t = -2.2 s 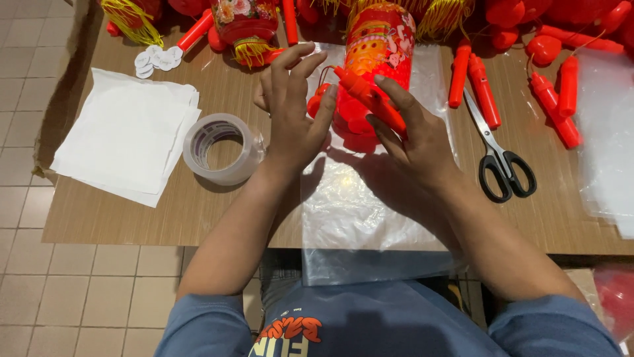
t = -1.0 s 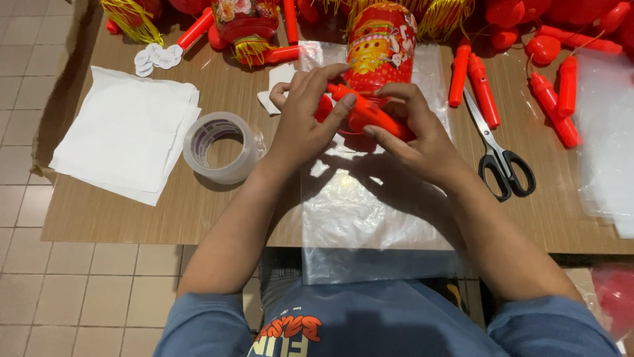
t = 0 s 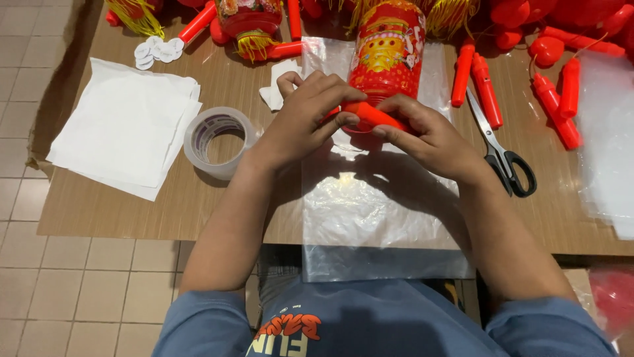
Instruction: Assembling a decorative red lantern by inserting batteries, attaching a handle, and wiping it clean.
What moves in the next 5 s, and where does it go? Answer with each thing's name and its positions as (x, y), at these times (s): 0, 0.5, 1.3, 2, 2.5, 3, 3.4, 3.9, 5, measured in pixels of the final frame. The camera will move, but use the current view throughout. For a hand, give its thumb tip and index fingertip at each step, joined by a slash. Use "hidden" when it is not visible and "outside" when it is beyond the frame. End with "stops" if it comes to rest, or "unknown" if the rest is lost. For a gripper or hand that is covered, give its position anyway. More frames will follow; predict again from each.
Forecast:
red lantern handle tube: (381, 118) (382, 113) (382, 109) (383, 112) (381, 114) (385, 109) (385, 108) (395, 101) (446, 85)
red handle cap: (350, 107) (348, 101) (340, 100) (342, 98) (340, 102) (342, 98) (340, 103) (343, 93) hidden
left hand: (361, 118)/(363, 97) (359, 111)/(354, 99) (355, 97)/(336, 111) (356, 104)/(340, 109) (360, 101)/(344, 108) (361, 105)/(347, 95) (361, 95)/(341, 119) (351, 88)/(342, 101) (376, 123)/(374, 121)
right hand: (381, 127)/(369, 112) (376, 123)/(379, 104) (369, 120)/(382, 93) (371, 120)/(373, 92) (368, 119)/(367, 98) (374, 116)/(372, 95) (375, 114)/(376, 101) (386, 105)/(391, 92) (464, 59)/(430, 70)

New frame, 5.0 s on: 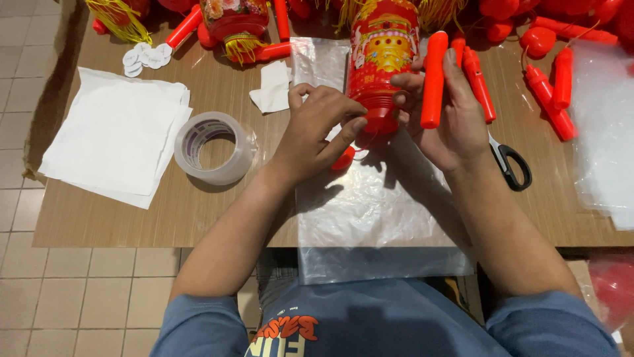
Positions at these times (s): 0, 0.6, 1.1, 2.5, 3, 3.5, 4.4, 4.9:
red lantern handle tube: (433, 80) (382, 106) (378, 108) (461, 42) (417, 135) stops
blue and white AA battery: hidden hidden (342, 132) (343, 117) (342, 118) (345, 135) (534, 25) (503, 45)
blue and white AA battery: hidden hidden hidden (346, 129) (345, 130) (348, 143) (480, 66) (529, 38)
left hand: (363, 122)/(362, 120) (313, 70)/(360, 86) (326, 81)/(380, 96) (327, 79)/(387, 98) (323, 79)/(386, 97) (341, 89)/(377, 108) (332, 85)/(380, 108) (331, 85)/(376, 107)
right hand: (449, 54)/(416, 66) (376, 117)/(376, 95) (374, 111)/(363, 105) (443, 50)/(477, 9) (408, 127)/(424, 104) (348, 153)/(338, 130) (536, 2)/outside (504, 39)/(519, 32)

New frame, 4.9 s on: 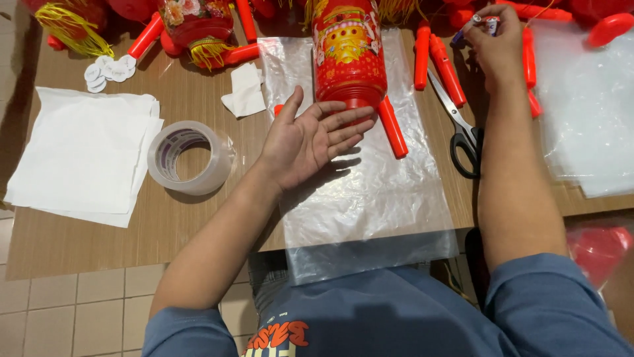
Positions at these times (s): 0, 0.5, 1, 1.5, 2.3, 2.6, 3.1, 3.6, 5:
red lantern handle tube: (392, 127) (392, 127) (392, 127) (392, 127) (392, 127) (388, 129) (401, 65) (358, 80) (350, 88)
red handle cap: (278, 110) (278, 110) (278, 110) (278, 110) (275, 111) (284, 111) (270, 63) (315, 89) (307, 95)
blue and white AA battery: (488, 23) (483, 30) (489, 20) (478, 30) (462, 38) stops
left hand: (300, 86)/(347, 103) (298, 85)/(344, 103) (291, 83)/(335, 104) (278, 79)/(325, 98) (285, 90)/(276, 95) (290, 120)/(275, 106) (277, 77)/(274, 54) (314, 101)/(313, 73) (310, 99)/(306, 98)
right hand: (467, 25)/(479, 17) (457, 32)/(470, 21) (490, 20)/(495, 16) (472, 30)/(482, 17) (424, 65)/(434, 61) (374, 122)/(393, 115) (388, 58)/(402, 52) (353, 95)/(348, 69) (344, 105)/(348, 76)

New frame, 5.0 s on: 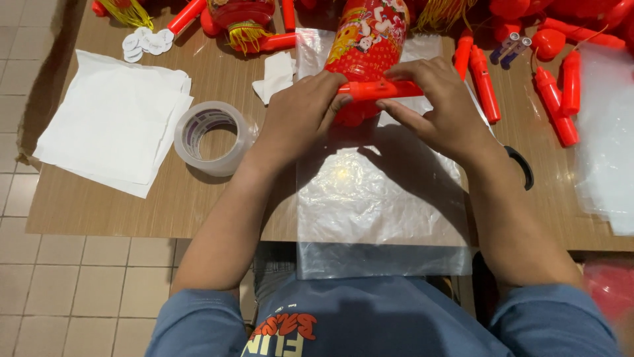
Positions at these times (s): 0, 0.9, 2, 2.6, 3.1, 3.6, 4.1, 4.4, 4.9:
red lantern handle tube: (392, 89) (390, 99) (395, 94) (395, 95) (398, 94) (399, 95) (397, 98) (396, 97) (405, 98)
left hand: (350, 95)/(343, 94) (350, 100)/(347, 84) (345, 95)/(353, 74) (349, 99)/(358, 73) (353, 94)/(356, 73) (353, 96)/(355, 77) stops
right hand: (383, 105)/(390, 77) (379, 110)/(380, 87) (401, 95)/(397, 98) (402, 95)/(404, 103) (402, 95)/(404, 97) (401, 94)/(403, 95) (399, 96)/(391, 99) (390, 106)/(383, 91) (395, 109)/(401, 88)

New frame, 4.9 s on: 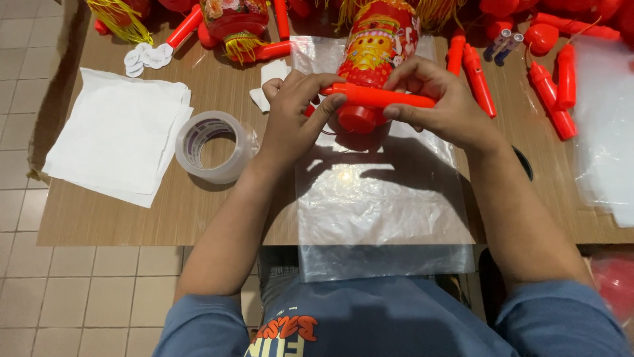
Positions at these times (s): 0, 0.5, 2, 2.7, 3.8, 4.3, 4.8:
red lantern handle tube: (394, 100) (450, 61) (410, 72) (404, 75) (414, 76) (370, 92) (365, 103)
red handle cap: (340, 92) (383, 90) hidden hidden hidden hidden (396, 126)
small folded white wipe: (269, 79) (282, 71) (358, 84) (363, 109) (370, 105) (313, 59) (352, 66)
left hand: (342, 98)/(345, 86) (279, 90)/(282, 87) (321, 98)/(325, 92) (322, 85)/(353, 82) (368, 122)/(358, 74) (292, 81)/(293, 49) (327, 95)/(340, 63)
right hand: (386, 111)/(391, 90) (447, 61)/(439, 56) (375, 97)/(376, 83) (374, 96)/(385, 98) (370, 96)/(391, 102) (371, 115)/(373, 100) (359, 121)/(357, 97)

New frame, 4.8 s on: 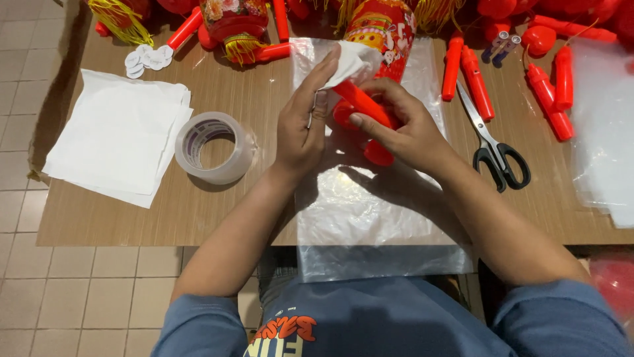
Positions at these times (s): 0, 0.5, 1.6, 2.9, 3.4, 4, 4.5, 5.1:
red lantern handle tube: (363, 102) (370, 111) (347, 122) (358, 136) (396, 156) (381, 130) (378, 130) (375, 135)
red handle cap: (393, 125) (393, 119) (377, 125) (368, 87) (368, 105) (362, 121) (347, 123) (344, 131)
small folded white wipe: (349, 64) (340, 88) hidden hidden (290, 77) (356, 113) (331, 101) (316, 99)
left hand: (324, 93)/(337, 62) (371, 123)/(365, 89) (342, 104)/(327, 122) (366, 123)/(361, 113) (284, 81)/(278, 72) (356, 126)/(361, 102) (341, 104)/(337, 110) (315, 92)/(317, 87)
right hand: (356, 120)/(354, 96) (367, 130)/(366, 92) (357, 138)/(359, 120) (369, 102)/(374, 94) (367, 123)/(347, 105) (355, 130)/(345, 107) (351, 134)/(347, 109) (353, 146)/(354, 122)

